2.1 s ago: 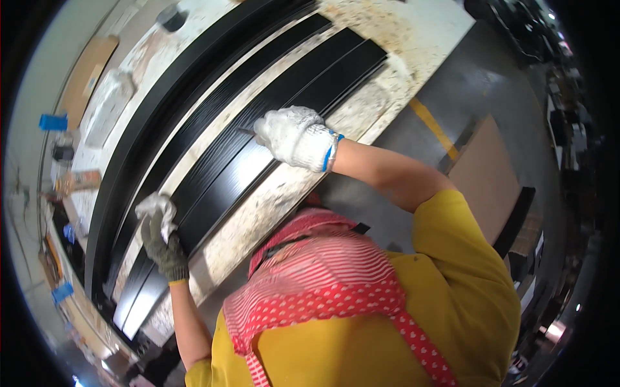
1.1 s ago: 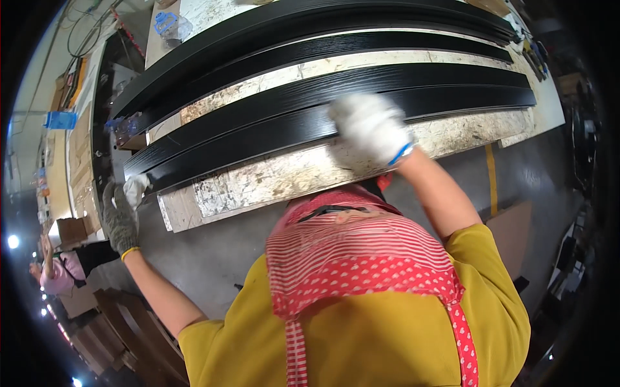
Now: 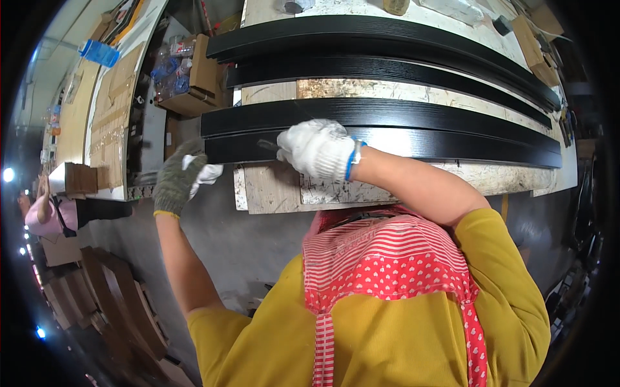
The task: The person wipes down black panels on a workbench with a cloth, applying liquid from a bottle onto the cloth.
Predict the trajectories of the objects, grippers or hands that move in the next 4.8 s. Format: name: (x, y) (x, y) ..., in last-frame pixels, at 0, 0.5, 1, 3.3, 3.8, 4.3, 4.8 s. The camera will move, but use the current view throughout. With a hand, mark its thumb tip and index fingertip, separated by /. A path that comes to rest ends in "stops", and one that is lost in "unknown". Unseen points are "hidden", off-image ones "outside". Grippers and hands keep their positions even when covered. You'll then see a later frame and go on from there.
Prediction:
white cloth: (203, 172) (290, 98) (305, 103) (483, 131) (499, 109) outside outside
flat metal scraper blade: (268, 145) (454, 72) (445, 69) (446, 168) stops
left hand: (195, 158)/(182, 142) (299, 102)/(292, 103) (314, 108)/(304, 106) (443, 89)/(442, 94) (487, 107)/(481, 92) outside (382, 3)/outside
right hand: (298, 144)/(301, 143) (451, 81)/(451, 92) (446, 80)/(446, 87) (522, 129)/(504, 116) (525, 103)/(505, 87) outside outside

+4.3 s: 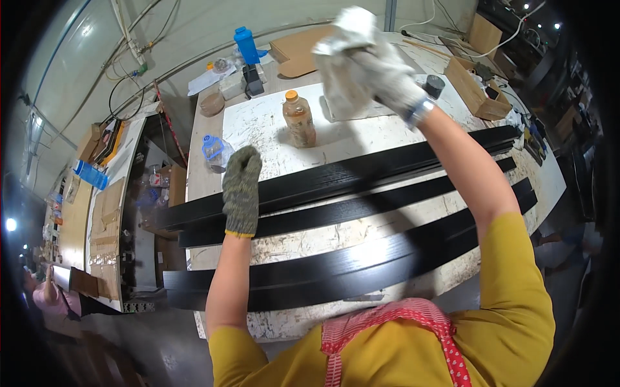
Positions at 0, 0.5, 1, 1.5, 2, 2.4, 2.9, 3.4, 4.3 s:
white cloth: (344, 66) (291, 103) (365, 132) (372, 141) (370, 135) (371, 139) (390, 142) (459, 194) (514, 176)
plastic bottle with orange cap: (298, 120) (298, 120) (332, 127) (342, 119) (342, 126) (320, 109) (310, 129) stops
left hand: (255, 160)/(253, 151) (286, 148)/(272, 134) (316, 146)/(314, 111) (318, 124)/(331, 99) (315, 131)/(331, 105) (330, 128)/(310, 104) (286, 134)/(269, 119) (362, 296)/(358, 250) (333, 298)/(342, 249)
right hand: (351, 49)/(349, 41) (308, 106)/(298, 95) (384, 109)/(370, 108) (390, 120)/(381, 118) (397, 115)/(378, 112) (406, 119)/(390, 113) (430, 119)/(418, 113) (465, 210)/(461, 207) (521, 191)/(521, 194)

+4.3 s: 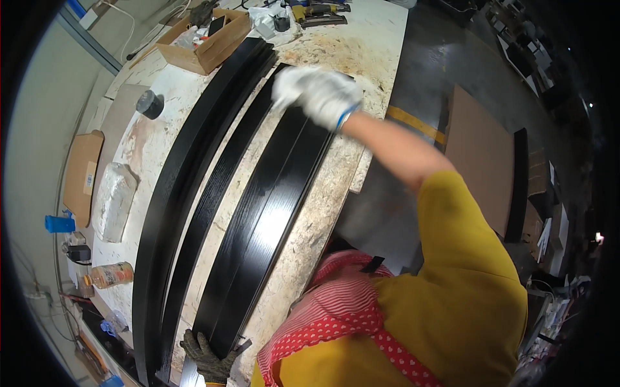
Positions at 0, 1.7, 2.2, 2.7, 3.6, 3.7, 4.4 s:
white cloth: (291, 87) (280, 174) (251, 242) (256, 244) (218, 254) (203, 300) (199, 368)
left hand: (240, 350)/(198, 330) (235, 350)/(200, 332) (237, 348)/(199, 331) (233, 346)/(198, 328) (193, 379)/(176, 374) (193, 379)/(177, 374) (195, 384)/(181, 379)
right hand: (316, 92)/(320, 93) (280, 168)/(275, 168) (249, 257)/(239, 250) (238, 257)/(232, 250) (231, 263)/(223, 254) (217, 311)/(205, 305) (209, 375)/(208, 372)

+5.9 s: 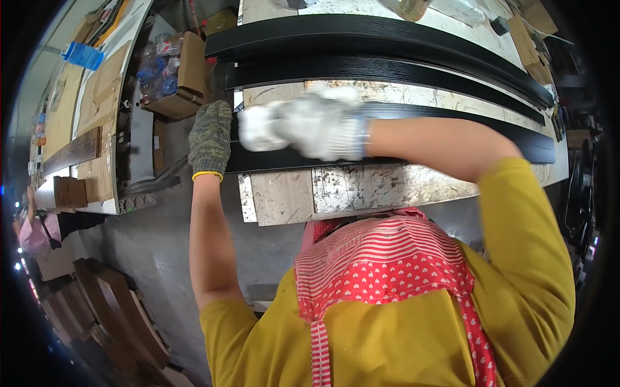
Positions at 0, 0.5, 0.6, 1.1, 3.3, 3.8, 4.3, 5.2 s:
white cloth: (276, 124) (441, 103) (383, 60) (261, 135) (282, 48) (391, 104) (476, 117) (525, 126)
long black panel: (387, 155) (387, 155) (387, 155) (387, 155) (387, 155) (414, 145) (393, 142) (389, 133)
long black panel: (389, 112) (389, 112) (389, 112) (389, 112) (389, 112) (414, 114) (392, 110) (393, 102)
left hand: (229, 128)/(227, 113) (339, 127)/(323, 103) (390, 148)/(389, 113) (399, 144)/(397, 126) (276, 107)/(276, 99) (220, 111)/(228, 93) (212, 104)/(216, 87) (415, 116)/(411, 91)
right hand: (297, 131)/(299, 130) (449, 99)/(442, 94) (401, 72)/(389, 54) (265, 182)/(255, 178) (285, 32)/(279, 8) (374, 123)/(370, 117) (478, 127)/(475, 124) (528, 134)/(527, 132)

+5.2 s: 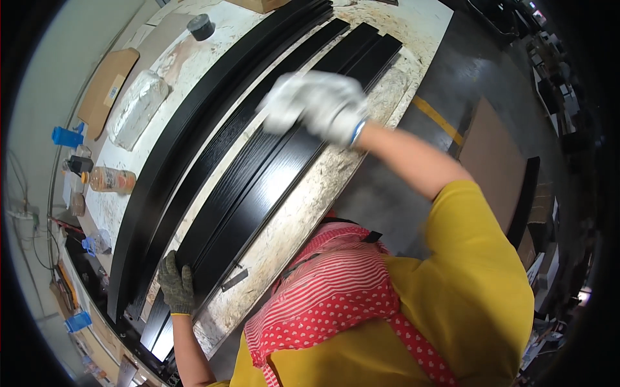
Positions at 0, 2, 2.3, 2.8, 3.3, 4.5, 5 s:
white cloth: (289, 99) (301, 107) (362, 53) (396, 31) (423, 42) (405, 54) (390, 42)
long black panel: (260, 201) (276, 186) (282, 179) (304, 143) (321, 125) (328, 112) (312, 127)
long black panel: (235, 182) (251, 171) (262, 160) (284, 126) (301, 108) (244, 176) (244, 176)
left hand: (186, 268)/(171, 252) (290, 210)/(246, 187) (291, 203)/(251, 179) (277, 211)/(239, 187) (269, 216)/(233, 193) (265, 220)/(227, 198) (264, 218)/(227, 197)
right hand: (302, 101)/(302, 97) (327, 130)/(314, 115) (366, 57)/(369, 66) (388, 33)/(392, 38) (414, 26)/(412, 27) (407, 36)/(402, 43) (390, 50)/(393, 43)

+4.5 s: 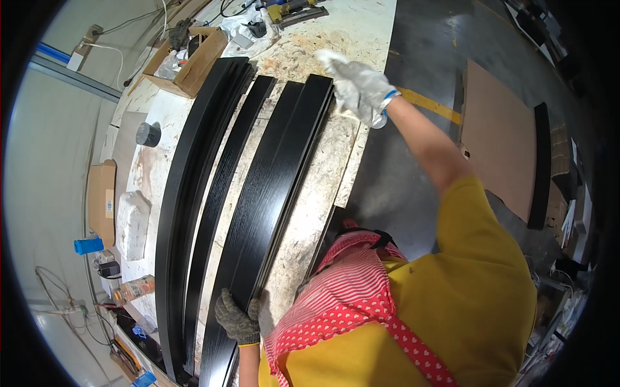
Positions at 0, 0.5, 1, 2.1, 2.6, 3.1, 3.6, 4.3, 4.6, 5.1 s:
white cloth: (344, 85) (317, 86) (279, 98) (215, 322) (213, 376) outside outside (212, 372) (213, 372) outside
long black panel: (273, 205) (262, 227) (262, 239) (252, 283) (253, 291) (263, 289) (263, 286) (264, 284) (263, 288) (262, 289)
left hand: (257, 300)/(223, 292) (257, 299)/(223, 291) (259, 299)/(223, 290) (220, 328)/(215, 330) (220, 372)/(212, 371) outside outside (226, 374)/(225, 375) (228, 377)/(226, 377) outside
right hand: (337, 63)/(337, 71) (319, 98)/(322, 84) (283, 135)/(285, 117) (247, 192)/(237, 169) (248, 187)/(240, 171) (247, 188)/(243, 171) (252, 184)/(249, 167) (256, 181)/(252, 165) (253, 184)/(249, 166) (252, 188)/(249, 170)

